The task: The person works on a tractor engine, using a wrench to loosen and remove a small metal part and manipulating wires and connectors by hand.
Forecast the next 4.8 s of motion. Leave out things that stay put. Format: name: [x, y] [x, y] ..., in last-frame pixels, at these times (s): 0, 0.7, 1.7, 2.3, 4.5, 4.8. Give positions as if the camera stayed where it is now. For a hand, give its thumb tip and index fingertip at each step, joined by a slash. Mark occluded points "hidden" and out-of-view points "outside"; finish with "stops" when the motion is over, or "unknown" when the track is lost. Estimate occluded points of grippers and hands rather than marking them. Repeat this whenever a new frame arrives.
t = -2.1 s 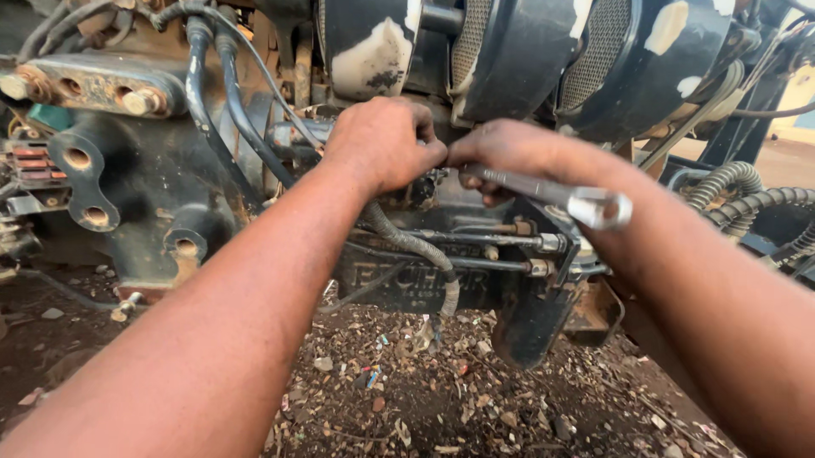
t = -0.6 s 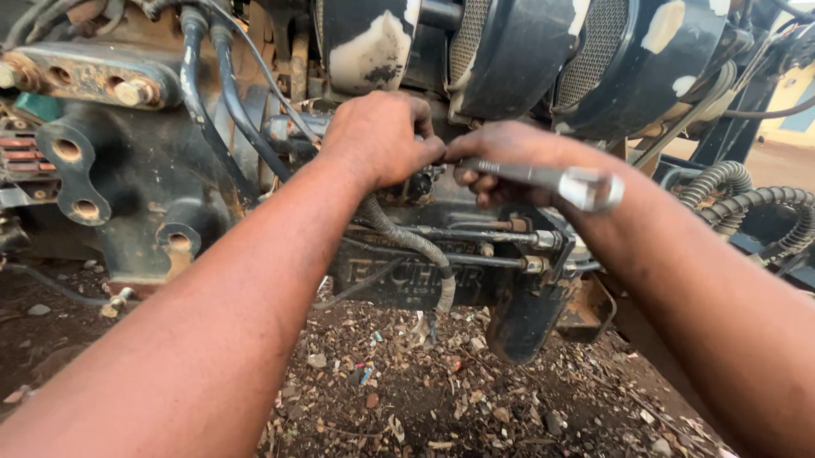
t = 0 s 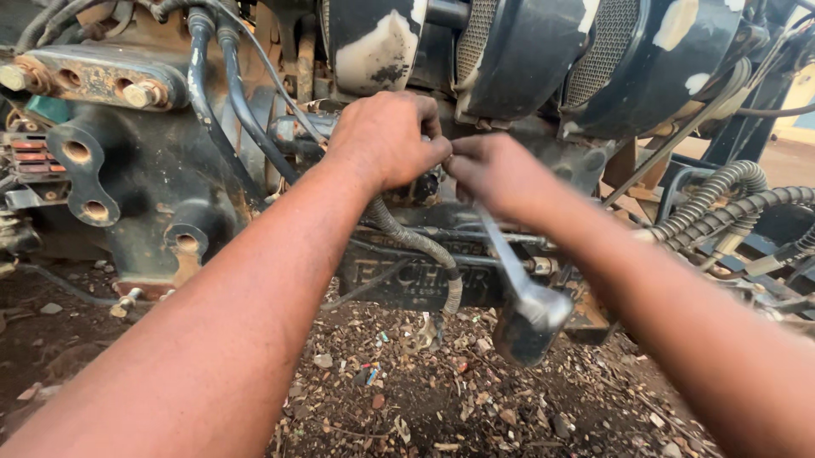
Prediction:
silver ring wrench: [507, 254] [517, 241] [476, 264] [545, 169] [492, 240] [506, 213]
grey corrugated cable: [410, 238] [410, 240] [409, 240] [409, 243] [395, 228] [395, 228]
right hand: [449, 167]/[447, 169] [453, 164]/[440, 168] [455, 180]/[452, 146] [457, 149]/[454, 167] [445, 160]/[432, 161] [443, 150]/[443, 171]

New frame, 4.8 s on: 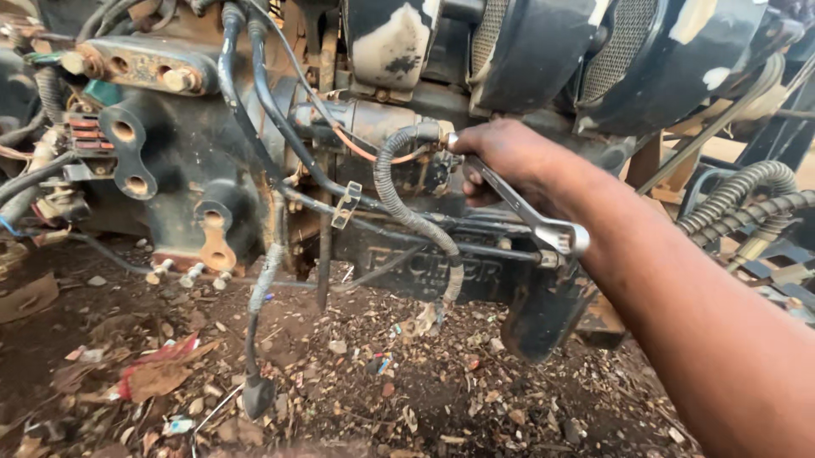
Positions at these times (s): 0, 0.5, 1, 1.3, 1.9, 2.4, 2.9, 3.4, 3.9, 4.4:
silver ring wrench: [514, 201] [452, 232] [470, 230] [488, 242] [469, 241] [474, 247] [525, 189] [459, 234] [490, 243] [454, 228]
left hand: [371, 433]/[370, 432] [426, 127]/[415, 109] [449, 143]/[438, 127] [449, 142]/[439, 130] [449, 141]/[432, 127] [447, 144]/[429, 128] stops
right hand: [455, 138]/[454, 159] [447, 162]/[454, 117] [456, 159]/[458, 121] [454, 158]/[447, 146] [451, 160]/[448, 132] [454, 159]/[451, 139] [457, 136]/[444, 155] [447, 161]/[450, 134] [455, 151]/[446, 147] [446, 168]/[453, 128]

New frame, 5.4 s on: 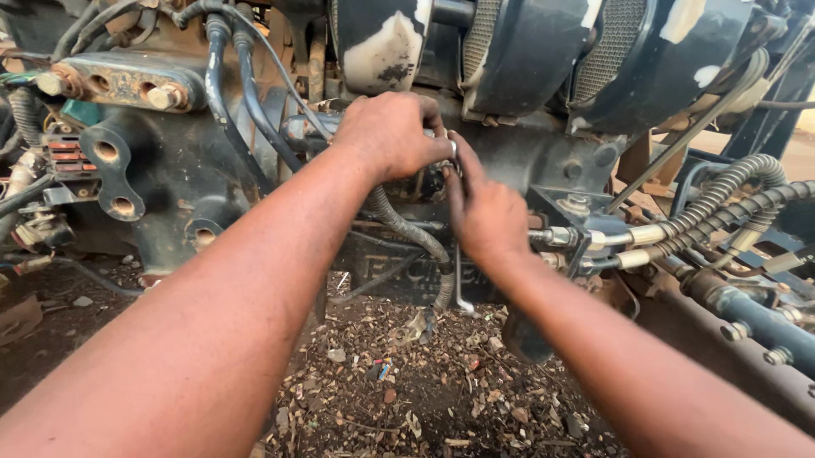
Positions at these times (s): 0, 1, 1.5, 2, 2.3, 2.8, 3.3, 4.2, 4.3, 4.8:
silver ring wrench: [457, 235] [484, 229] [488, 232] [484, 229] [486, 224] [498, 241] [502, 246] [509, 258] [492, 255] [533, 217]
left hand: [445, 152]/[428, 140] [442, 157]/[432, 142] [439, 160]/[431, 135] [442, 157]/[432, 134] [442, 158]/[429, 132] [440, 162]/[432, 138] [444, 160]/[439, 153] stops
right hand: [445, 176]/[449, 139] [447, 138]/[453, 165] [445, 139]/[447, 166] [447, 140]/[445, 159] [443, 135]/[448, 162] [460, 129]/[452, 175] [437, 282]/[397, 321] [472, 157]/[466, 154] [452, 165]/[445, 168] [455, 156]/[456, 180]

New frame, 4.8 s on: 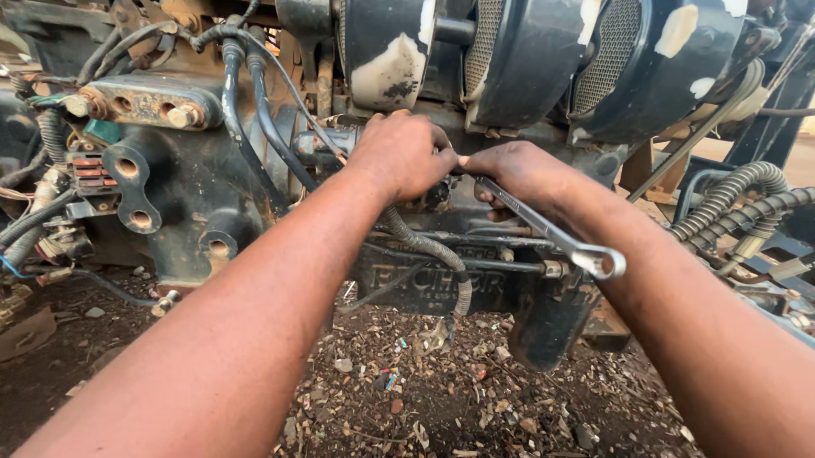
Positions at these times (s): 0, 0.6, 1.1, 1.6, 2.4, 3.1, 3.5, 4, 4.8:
silver ring wrench: [537, 221] [550, 187] [475, 256] [499, 247] [469, 236] [494, 236] [494, 237] [490, 235] [503, 203]
left hand: [451, 160]/[445, 160] [453, 162]/[445, 156] [448, 165]/[437, 156] [448, 165]/[442, 159] [446, 166]/[441, 157] [447, 174]/[441, 151] [441, 169]/[437, 154] [448, 170]/[439, 154] [434, 174]/[421, 144]
right hand: [461, 163]/[462, 186] [464, 158]/[467, 176] [454, 175]/[455, 158] [453, 169]/[448, 176] [471, 166]/[471, 162] [453, 152]/[457, 173] [458, 148]/[451, 171] [454, 160]/[450, 166] [484, 207]/[499, 198]

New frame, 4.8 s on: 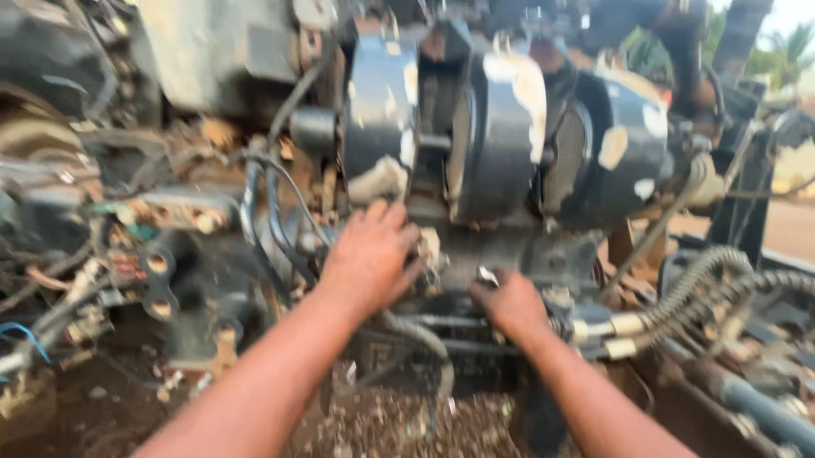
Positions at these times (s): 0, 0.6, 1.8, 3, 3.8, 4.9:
silver ring wrench: [489, 280] [491, 271] [494, 269] [499, 269] [495, 271] [457, 321]
grey corrugated cable: [410, 329] [424, 313] [395, 310] [412, 291] [400, 282] [397, 296]
left hand: [420, 262]/[408, 238] [448, 250]/[441, 232] [410, 243]/[410, 221] [418, 227]/[417, 212] [426, 210]/[408, 202] [418, 229]/[415, 226]
right hand: [472, 285]/[486, 276] [473, 276]/[481, 278] [477, 280]/[481, 286] [479, 279]/[480, 280] [476, 282]/[478, 283] [447, 254]/[435, 252]

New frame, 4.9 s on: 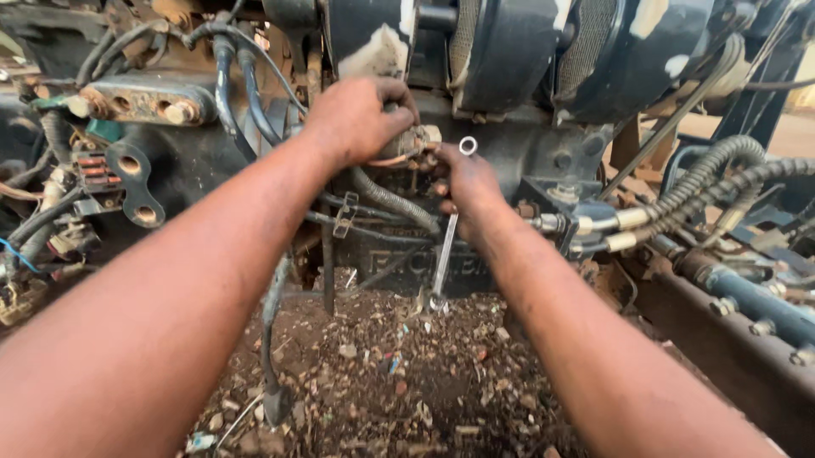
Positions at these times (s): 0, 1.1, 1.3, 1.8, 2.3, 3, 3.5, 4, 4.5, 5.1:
silver ring wrench: [452, 226] [445, 159] [463, 222] [474, 225] [465, 166] [466, 201] [472, 228] [478, 257] [440, 166] [443, 177]
grey corrugated cable: [388, 201] [379, 215] [375, 214] [361, 211] [378, 214] [378, 213] [379, 213] [381, 207] [376, 213] [376, 212]
left hand: [409, 123]/[406, 121] [419, 134]/[402, 119] [417, 136]/[400, 121] [413, 170]/[405, 122] [420, 154]/[407, 131] [430, 124]/[420, 113] [419, 106]/[400, 101] [420, 100]/[402, 93] [423, 120]/[402, 107] [423, 134]/[405, 129]
right hand: [442, 155]/[428, 154] [427, 142]/[426, 153] [426, 144]/[428, 160] [424, 148]/[423, 153] [430, 138]/[430, 141] [433, 114]/[430, 99] [518, 189]/[505, 187] [508, 220]/[507, 204] [443, 184]/[447, 153] [441, 193]/[447, 161]

